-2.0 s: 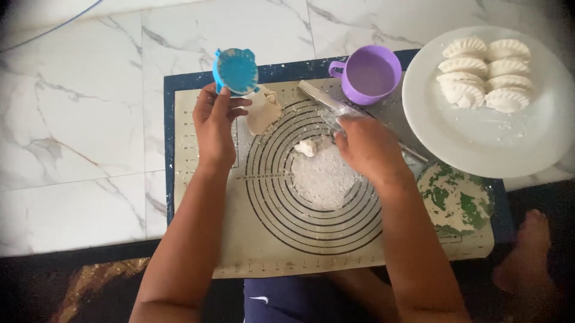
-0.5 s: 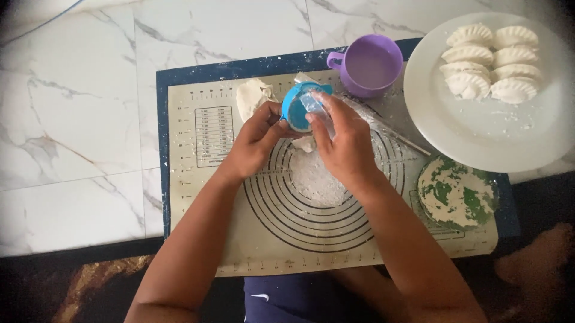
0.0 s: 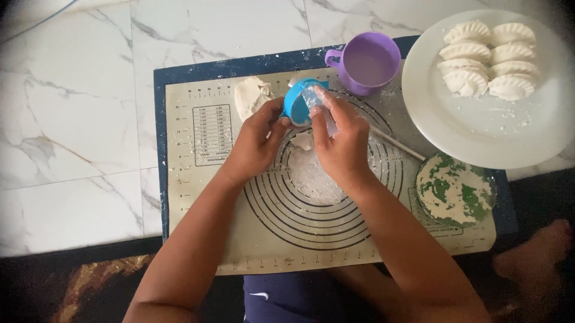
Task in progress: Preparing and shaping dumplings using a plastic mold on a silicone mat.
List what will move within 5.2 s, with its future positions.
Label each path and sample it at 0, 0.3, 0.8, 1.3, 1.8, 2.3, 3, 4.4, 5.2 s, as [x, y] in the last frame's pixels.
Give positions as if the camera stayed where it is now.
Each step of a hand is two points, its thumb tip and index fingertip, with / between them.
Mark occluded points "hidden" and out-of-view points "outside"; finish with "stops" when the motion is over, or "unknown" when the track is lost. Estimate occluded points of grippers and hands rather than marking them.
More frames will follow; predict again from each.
blue plastic dumpling mold: [303, 101] [301, 100] [299, 98] [289, 98] [281, 98] [290, 98] [296, 99] [309, 105] [307, 103]
clear plastic scraper: [315, 102] [313, 107] [293, 123] [289, 125] [289, 124] [293, 122] [303, 122] [312, 115] [313, 114]
left hand: [285, 119]/[292, 101] [280, 121]/[287, 102] [282, 118]/[286, 99] [273, 111]/[277, 95] [256, 100]/[266, 91] [265, 104]/[276, 94] [270, 108]/[281, 98] [292, 120]/[303, 111] [290, 118]/[298, 108]
right hand: [314, 106]/[316, 89] [309, 113]/[309, 102] [302, 128]/[294, 121] [305, 134]/[289, 127] [303, 131]/[291, 127] [300, 126]/[294, 120] [301, 127]/[302, 125] [310, 116]/[309, 114] [308, 115]/[315, 112]

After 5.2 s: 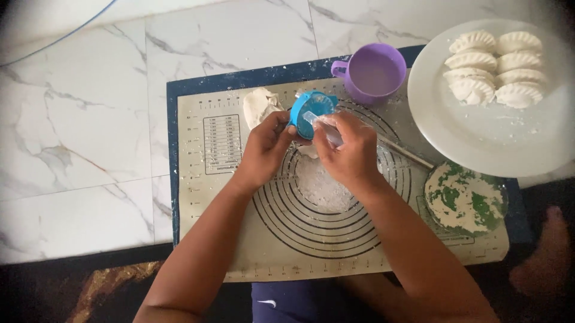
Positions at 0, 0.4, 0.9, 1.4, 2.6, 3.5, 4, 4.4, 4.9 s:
blue plastic dumpling mold: [313, 113] [312, 114] [314, 115] [317, 115] [319, 118] [308, 123] [302, 116] [305, 117] [294, 116]
clear plastic scraper: [319, 124] [319, 123] [322, 121] [332, 117] [334, 115] [320, 126] [303, 143] [310, 130] [318, 114]
left hand: [296, 128]/[304, 118] [295, 127]/[304, 118] [296, 129]/[305, 120] [298, 131]/[306, 124] [302, 134]/[310, 125] [284, 126]/[298, 124] [277, 121]/[290, 120] [280, 122]/[286, 117] [266, 114]/[282, 114]
right hand: [313, 124]/[321, 122] [316, 123]/[320, 123] [319, 121]/[323, 120] [329, 117]/[333, 120] [329, 118]/[335, 119] [315, 127]/[317, 128] [302, 145]/[306, 140] [300, 146]/[301, 145] [320, 120]/[323, 117]

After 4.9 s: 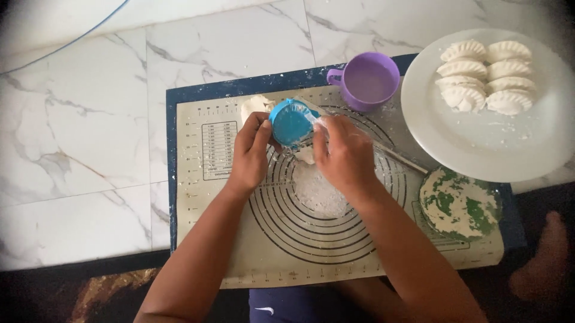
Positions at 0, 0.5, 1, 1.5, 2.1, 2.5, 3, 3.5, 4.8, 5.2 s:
blue plastic dumpling mold: [291, 123] [300, 129] [297, 128] [294, 132] [297, 130] [299, 129] [304, 131] [304, 126] [291, 113] [290, 112]
clear plastic scraper: [314, 121] [322, 121] [321, 122] [317, 127] [322, 128] [323, 126] [325, 125] [327, 122] [329, 123] [324, 125]
left hand: [263, 121]/[279, 121] [279, 145]/[289, 120] [281, 150]/[287, 129] [281, 153]/[287, 133] [278, 151]/[283, 132] [285, 128]/[288, 119] [298, 137]/[300, 115] [293, 131]/[297, 113] [280, 125]/[280, 104] [282, 127]/[280, 104]

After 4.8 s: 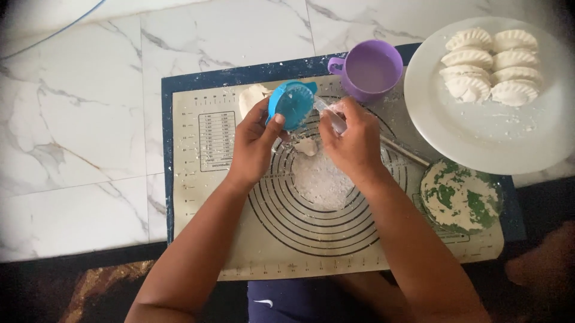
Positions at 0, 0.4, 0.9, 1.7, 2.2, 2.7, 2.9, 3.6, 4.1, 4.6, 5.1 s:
blue plastic dumpling mold: [291, 104] [290, 102] [294, 102] [295, 101] [293, 99] [295, 98] [293, 97] [219, 75] [201, 95] [208, 99] [197, 99]
clear plastic scraper: [330, 114] [326, 116] [323, 113] [323, 110] [322, 112] [326, 108] [324, 111] [317, 121] [311, 123] [304, 123] [332, 148]
left hand: [279, 115]/[279, 95] [282, 118]/[280, 95] [286, 125]/[284, 101] [286, 125]/[284, 105] [284, 117]/[284, 96] [286, 121]/[284, 101] [286, 120]/[282, 100] [202, 83]/[209, 75] [179, 88]/[178, 86] [202, 93]/[191, 86] [192, 86]/[189, 82]
right hand: [323, 114]/[330, 116] [319, 117]/[325, 117] [317, 119]/[320, 119] [312, 119]/[319, 118] [316, 117]/[321, 119] [320, 114]/[323, 113] [312, 118]/[316, 118] [321, 129]/[323, 126] [320, 134]/[314, 118] [312, 142]/[313, 126] [236, 116]/[246, 84]

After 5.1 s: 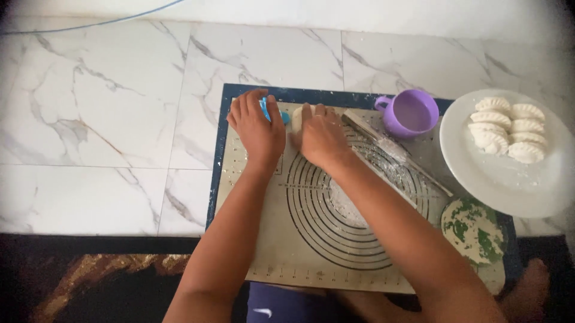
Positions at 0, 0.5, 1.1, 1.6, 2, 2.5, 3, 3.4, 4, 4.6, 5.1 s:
large lump of white dough: [304, 121] [349, 115] [337, 159] [335, 152] [318, 137] [323, 135] [317, 144] [315, 142] [313, 134] [320, 178] [348, 170]
left hand: [269, 99]/[266, 95] [275, 98]/[274, 97] [273, 102]/[273, 100] [279, 103]/[279, 102] [278, 104]/[279, 102] [281, 106]/[282, 104] [281, 105]/[283, 102] [272, 100]/[275, 97] [271, 104]/[274, 101] stops
right hand: [295, 132]/[308, 107] [351, 108]/[346, 100] [326, 166]/[334, 152] [322, 154]/[337, 145] [302, 134]/[318, 134] [311, 134]/[319, 128] [307, 139]/[315, 138] [308, 137]/[316, 137] [305, 131]/[315, 129] [310, 177]/[314, 170] [336, 166]/[345, 170]

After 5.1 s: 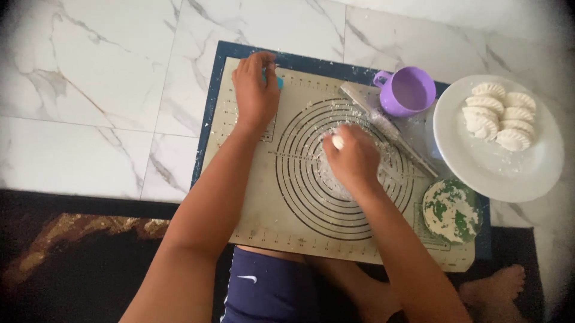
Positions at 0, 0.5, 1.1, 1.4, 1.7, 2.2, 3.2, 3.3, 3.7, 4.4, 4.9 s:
large lump of white dough: [338, 142] [319, 126] [311, 144] [333, 137] [350, 146] [310, 142] [281, 112] [263, 117] [307, 157] [302, 100] [345, 106]
left hand: [268, 66]/[274, 62] [265, 64]/[270, 59] [270, 62]/[277, 60] [266, 62]/[273, 58] [266, 63]/[273, 59] [264, 63]/[269, 58] [188, 44]/[201, 40] [190, 46]/[203, 39] [191, 46]/[206, 38] [206, 44]/[219, 40] [220, 42]/[229, 40]
right hand: [327, 135]/[335, 140] [309, 126]/[315, 126] [307, 139]/[314, 138] [323, 136]/[330, 142] [340, 144]/[345, 153] [305, 137]/[312, 134] [273, 112]/[278, 107] [257, 115]/[261, 105] [297, 152]/[303, 148] [297, 94]/[303, 91] [354, 98]/[346, 86]

